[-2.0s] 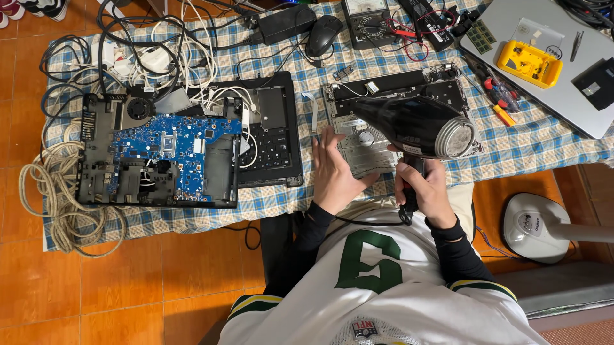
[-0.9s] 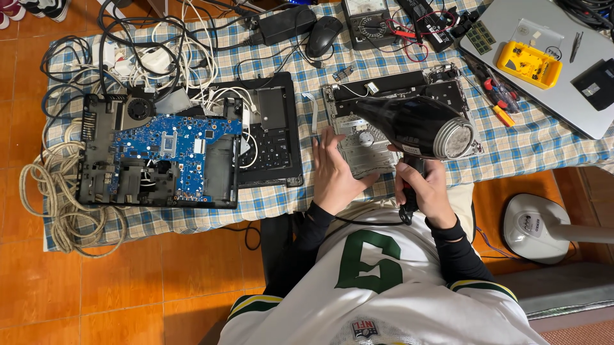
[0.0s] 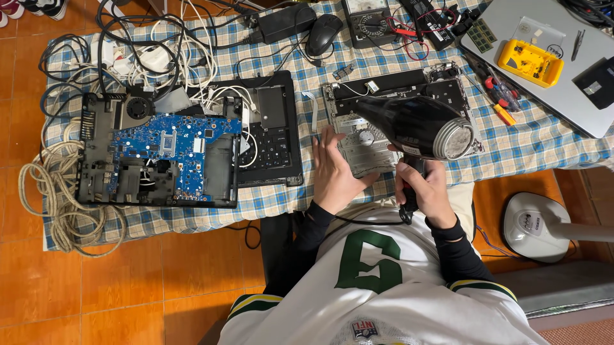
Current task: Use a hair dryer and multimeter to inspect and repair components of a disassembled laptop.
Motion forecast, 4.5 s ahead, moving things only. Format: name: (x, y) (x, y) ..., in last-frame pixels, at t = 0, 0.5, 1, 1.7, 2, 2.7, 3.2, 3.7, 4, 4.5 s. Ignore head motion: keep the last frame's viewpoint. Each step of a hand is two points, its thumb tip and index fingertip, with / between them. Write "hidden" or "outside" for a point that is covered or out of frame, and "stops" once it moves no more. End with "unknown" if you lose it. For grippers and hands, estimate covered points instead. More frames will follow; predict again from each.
black hair dryer: (418, 127) (419, 124) (399, 107) (411, 93) (448, 95) (522, 90) (554, 127) (565, 147) (511, 159) (430, 181)
left hand: (376, 173)/(341, 135) (376, 172)/(341, 134) (377, 173)/(341, 134) (378, 173)/(343, 137) (378, 174)/(346, 136) (380, 172)/(345, 134) (378, 169)/(344, 133) (379, 167)/(343, 130) (357, 152)/(335, 132) (305, 146)/(313, 126)
right hand: (401, 166)/(390, 147) (400, 163)/(392, 145) (387, 151)/(375, 138) (395, 140)/(384, 122) (427, 136)/(423, 135) (485, 126)/(482, 116) (523, 162)/(514, 152) (527, 179)/(522, 179) (490, 197)/(484, 191) (426, 222)/(425, 220)

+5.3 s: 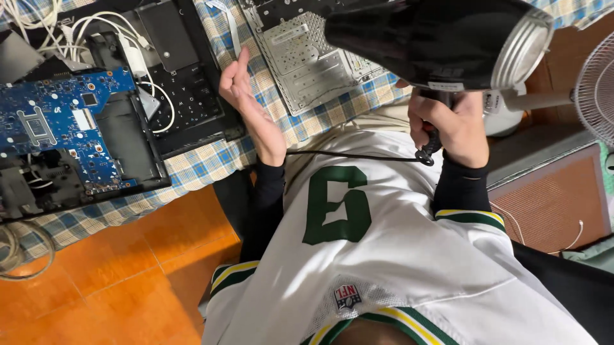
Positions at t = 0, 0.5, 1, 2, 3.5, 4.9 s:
black hair dryer: (446, 46) (442, 47) (398, 63) (384, 70) (392, 66) (395, 65)
left hand: (235, 92)/(239, 62) (241, 88)/(248, 61) (238, 93)/(246, 66) (241, 98)/(250, 74) stops
right hand: (418, 103)/(409, 90) (420, 99)/(409, 83) (386, 116)/(377, 103) (372, 120)/(368, 106) (377, 118)/(375, 102) (379, 118)/(379, 116)

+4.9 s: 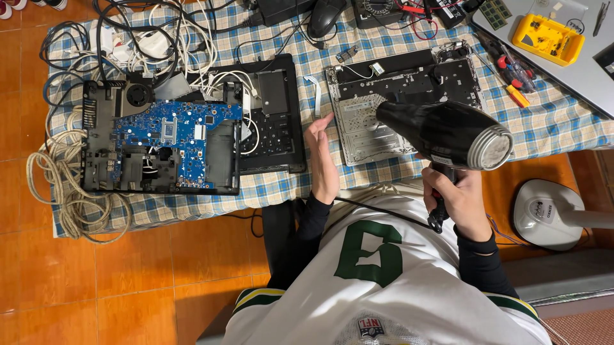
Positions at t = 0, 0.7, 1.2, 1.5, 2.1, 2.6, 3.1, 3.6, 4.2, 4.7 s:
black hair dryer: (448, 134) (497, 124) (539, 135) (564, 127) (527, 92) (539, 69) (548, 71) (546, 75) (517, 77) (468, 87)
right hand: (428, 174)/(428, 172) (467, 167)/(457, 152) (503, 177)/(493, 164) (525, 166)/(515, 153) (493, 134)/(480, 122) (501, 113)/(496, 101) (506, 113)/(500, 100) (505, 115)/(498, 101) (481, 122)/(472, 108) (444, 134)/(431, 122)

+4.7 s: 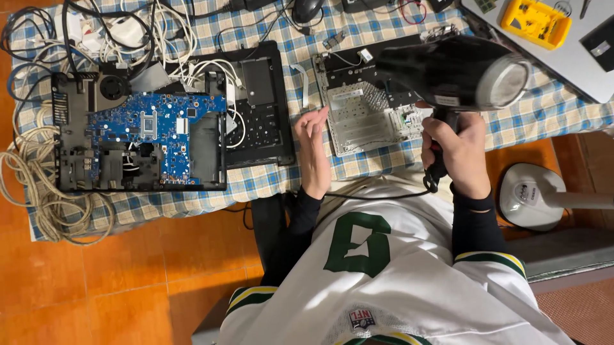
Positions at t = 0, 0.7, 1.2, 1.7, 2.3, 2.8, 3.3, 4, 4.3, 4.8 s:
black hair dryer: (454, 73) (427, 81) (414, 89) (406, 93) (403, 99) (412, 102) (416, 99) (409, 103) (403, 103) (401, 103)
right hand: (431, 122)/(418, 110) (408, 130)/(396, 118) (401, 136)/(389, 123) (394, 138)/(382, 126) (393, 141)/(381, 130) (397, 144)/(385, 130) (402, 142)/(389, 129) (394, 144)/(384, 130) stops

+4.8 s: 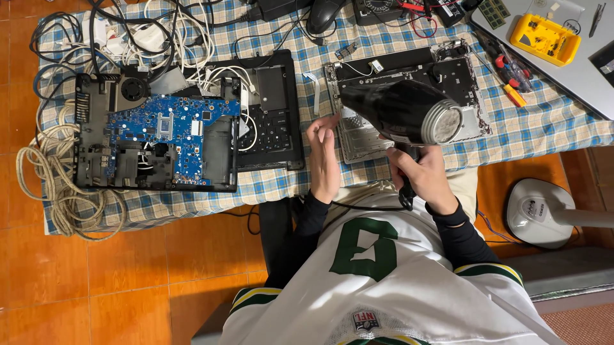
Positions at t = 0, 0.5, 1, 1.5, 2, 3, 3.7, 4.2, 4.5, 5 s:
black hair dryer: (405, 113) (403, 113) (409, 110) (411, 111) (415, 110) (416, 111) (410, 112) (406, 98) (403, 90) (474, 22)
left hand: (325, 133)/(328, 118) (326, 132)/(328, 118) (325, 132)/(327, 119) (326, 133)/(326, 121) (327, 134)/(326, 121) (327, 133)/(327, 120) (327, 133)/(327, 120) (330, 134)/(328, 122) (330, 138)/(329, 124) (343, 122)/(335, 105)
right hand: (393, 152)/(383, 140) (391, 153)/(383, 140) (396, 150)/(385, 136) (396, 151)/(386, 137) (399, 150)/(388, 136) (399, 151)/(390, 137) (396, 151)/(388, 137) (391, 141)/(384, 126) (390, 135)/(381, 122) (451, 72)/(447, 69)

